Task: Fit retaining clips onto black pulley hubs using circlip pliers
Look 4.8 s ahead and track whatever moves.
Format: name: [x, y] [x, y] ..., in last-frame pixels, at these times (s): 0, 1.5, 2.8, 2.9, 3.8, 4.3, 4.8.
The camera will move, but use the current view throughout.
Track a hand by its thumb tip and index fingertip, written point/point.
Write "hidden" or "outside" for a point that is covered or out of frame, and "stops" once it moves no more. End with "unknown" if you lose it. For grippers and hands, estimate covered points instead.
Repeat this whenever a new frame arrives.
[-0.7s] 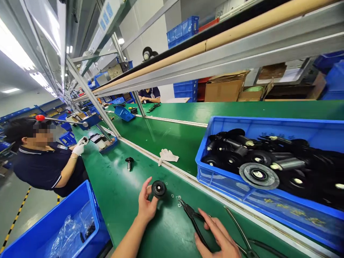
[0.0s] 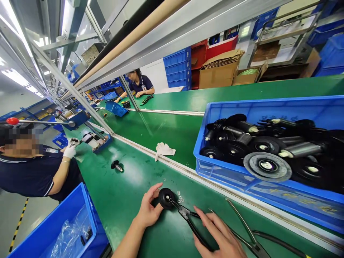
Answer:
right hand: [199, 231]/[194, 206] [203, 230]/[194, 209] [206, 234]/[192, 210] [204, 233]/[191, 210] [197, 233]/[192, 212] [198, 233]/[194, 213] [201, 232]/[194, 215]

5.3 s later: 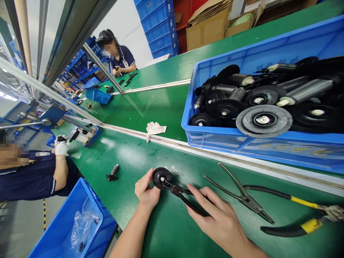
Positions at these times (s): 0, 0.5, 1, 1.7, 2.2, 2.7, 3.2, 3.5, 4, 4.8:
right hand: [195, 200]/[188, 187] [195, 198]/[187, 185] [194, 200]/[187, 185] [193, 200]/[185, 184] [193, 201]/[185, 185] [194, 201]/[185, 186] [196, 201]/[185, 185] [197, 200]/[185, 185] [197, 201]/[185, 185] [188, 205]/[183, 185]

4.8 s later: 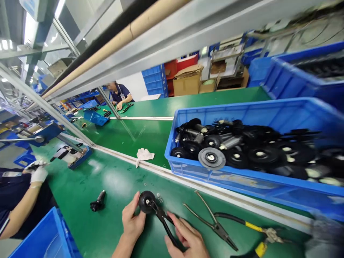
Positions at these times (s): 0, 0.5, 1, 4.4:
black circlip pliers: [161, 214] hidden hidden [177, 210]
black pulley hub with shaft: [147, 201] [145, 170] [176, 142] [176, 142]
left hand: [145, 204]/[139, 192] [148, 174]/[136, 160] [172, 152]/[161, 134] unknown

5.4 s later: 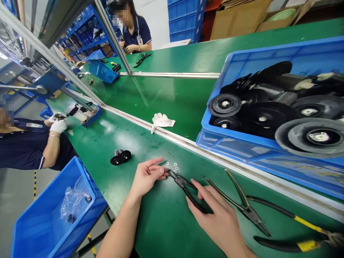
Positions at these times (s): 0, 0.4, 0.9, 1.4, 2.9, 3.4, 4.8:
left hand: [166, 169]/[163, 159] [167, 170]/[167, 162] [167, 171]/[166, 162] [166, 171]/[167, 162] [165, 169]/[151, 149] [165, 171]/[157, 154] [166, 176]/[163, 159]

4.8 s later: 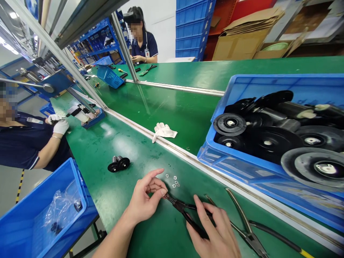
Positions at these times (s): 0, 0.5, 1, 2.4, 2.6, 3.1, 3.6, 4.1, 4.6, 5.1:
black circlip pliers: [180, 206] [181, 200] [182, 194] [185, 195] [184, 200] [174, 208] [172, 210] [171, 212] [169, 211] [174, 209]
black pulley hub with shaft: [114, 166] [114, 166] [121, 163] [141, 173] [151, 180] [153, 192] [152, 195] [151, 197] [151, 197] [158, 196]
left hand: [165, 190]/[164, 171] [143, 173]/[143, 163] [116, 166]/[119, 154] [143, 177]/[137, 152] [152, 188]/[150, 158] [153, 199]/[160, 170] [151, 200]/[160, 174] [150, 198]/[159, 175] [148, 197]/[158, 177] [153, 196]/[156, 172]

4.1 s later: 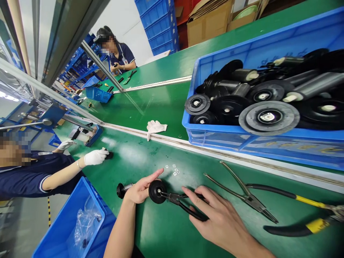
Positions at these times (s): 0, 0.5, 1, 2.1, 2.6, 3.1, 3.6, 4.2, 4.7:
black circlip pliers: [175, 199] [174, 198] [177, 195] [180, 193] [178, 194] [184, 196] [179, 196] stops
black pulley hub with shaft: [157, 191] [158, 192] [160, 187] stops
left hand: [155, 191]/[161, 170] [154, 191]/[160, 172] [156, 188]/[152, 166] [159, 186]/[156, 170] [158, 187]/[158, 172] [159, 186]/[155, 170] [158, 186]/[155, 171] [158, 189]/[156, 173] [158, 188]/[157, 173]
right hand: [202, 206]/[184, 190] [201, 206]/[181, 189] [201, 204]/[183, 187] [200, 201]/[187, 183] [200, 203]/[184, 186] [200, 202]/[189, 188] stops

